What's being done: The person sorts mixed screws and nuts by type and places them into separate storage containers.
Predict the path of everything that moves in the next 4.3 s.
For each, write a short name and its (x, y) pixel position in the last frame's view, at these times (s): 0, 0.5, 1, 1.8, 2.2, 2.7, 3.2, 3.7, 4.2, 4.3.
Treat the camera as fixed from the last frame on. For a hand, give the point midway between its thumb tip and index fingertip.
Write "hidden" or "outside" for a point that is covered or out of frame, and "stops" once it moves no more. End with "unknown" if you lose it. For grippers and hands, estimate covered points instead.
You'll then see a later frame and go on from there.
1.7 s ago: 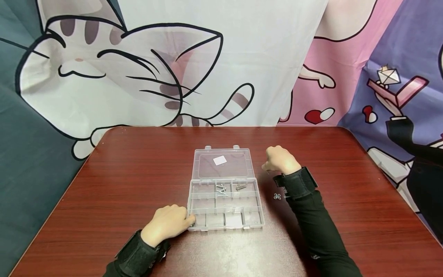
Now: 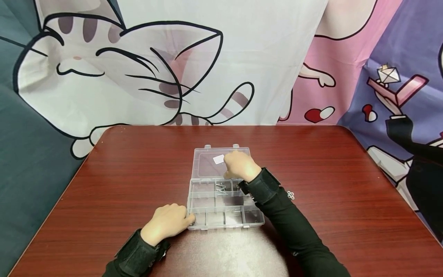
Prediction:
silver screw: (226, 178) (220, 183) stops
right hand: (224, 173) (216, 177) (215, 177) (226, 172) (236, 172) (247, 171) (258, 172) (271, 174) (283, 181) (285, 183)

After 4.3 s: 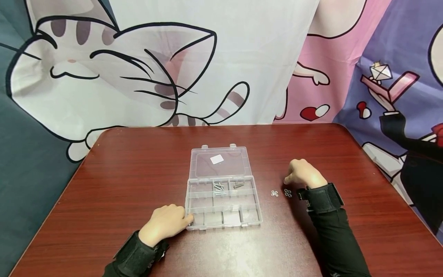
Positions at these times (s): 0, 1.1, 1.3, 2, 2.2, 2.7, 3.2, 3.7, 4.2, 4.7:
small silver nut: (286, 191) (286, 190) (285, 189) (281, 184) (274, 180) (259, 171) (240, 172) (224, 176) (207, 181) (203, 183)
right hand: (282, 182) (281, 186) (281, 185) (277, 180) (272, 177) (257, 169) (237, 170) (221, 172) (203, 177) (197, 180)

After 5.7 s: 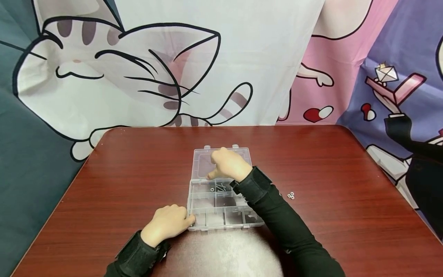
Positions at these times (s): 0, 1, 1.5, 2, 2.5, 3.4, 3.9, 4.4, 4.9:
right hand: (205, 175) (235, 167) (253, 165) (263, 172) (269, 175) (289, 190) (291, 191) (291, 190) (289, 186)

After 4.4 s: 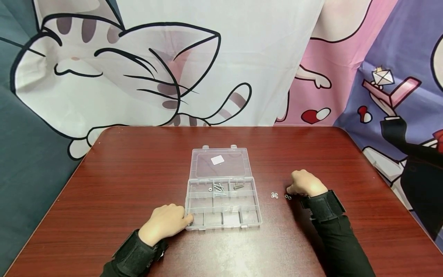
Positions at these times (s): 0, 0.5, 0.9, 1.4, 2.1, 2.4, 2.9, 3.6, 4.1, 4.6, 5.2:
small silver nut: (289, 192) (287, 189) (278, 181) (265, 174) (239, 172) (229, 172) (218, 175) (201, 180) (198, 184) (194, 187) (194, 187)
right hand: (289, 191) (287, 186) (277, 178) (263, 172) (238, 169) (228, 170) (217, 171) (198, 178) (198, 176) (198, 178) (216, 170)

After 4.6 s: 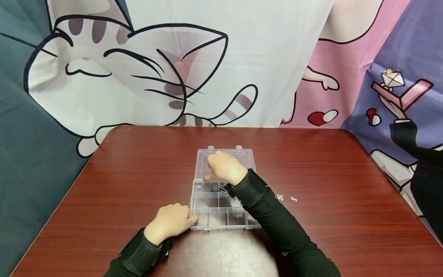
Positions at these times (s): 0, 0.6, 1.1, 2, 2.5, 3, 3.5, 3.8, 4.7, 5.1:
small silver nut: (296, 200) (296, 200) (296, 200) (296, 200) (296, 200) (296, 200) (296, 200) (296, 202) (297, 200) (293, 191)
right hand: (204, 178) (221, 170) (236, 171) (263, 173) (275, 177) (289, 188) (292, 200) (291, 200) (294, 198) (291, 188)

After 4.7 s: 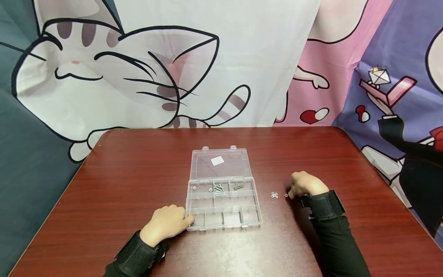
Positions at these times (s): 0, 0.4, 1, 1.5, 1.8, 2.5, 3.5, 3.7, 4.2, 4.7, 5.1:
small silver nut: (291, 197) (287, 189) (268, 176) (250, 174) (237, 177) (211, 181) (205, 190) stops
right hand: (288, 196) (284, 186) (268, 172) (249, 170) (236, 173) (209, 178) (195, 179) (196, 179) (210, 173) (231, 172) (244, 172)

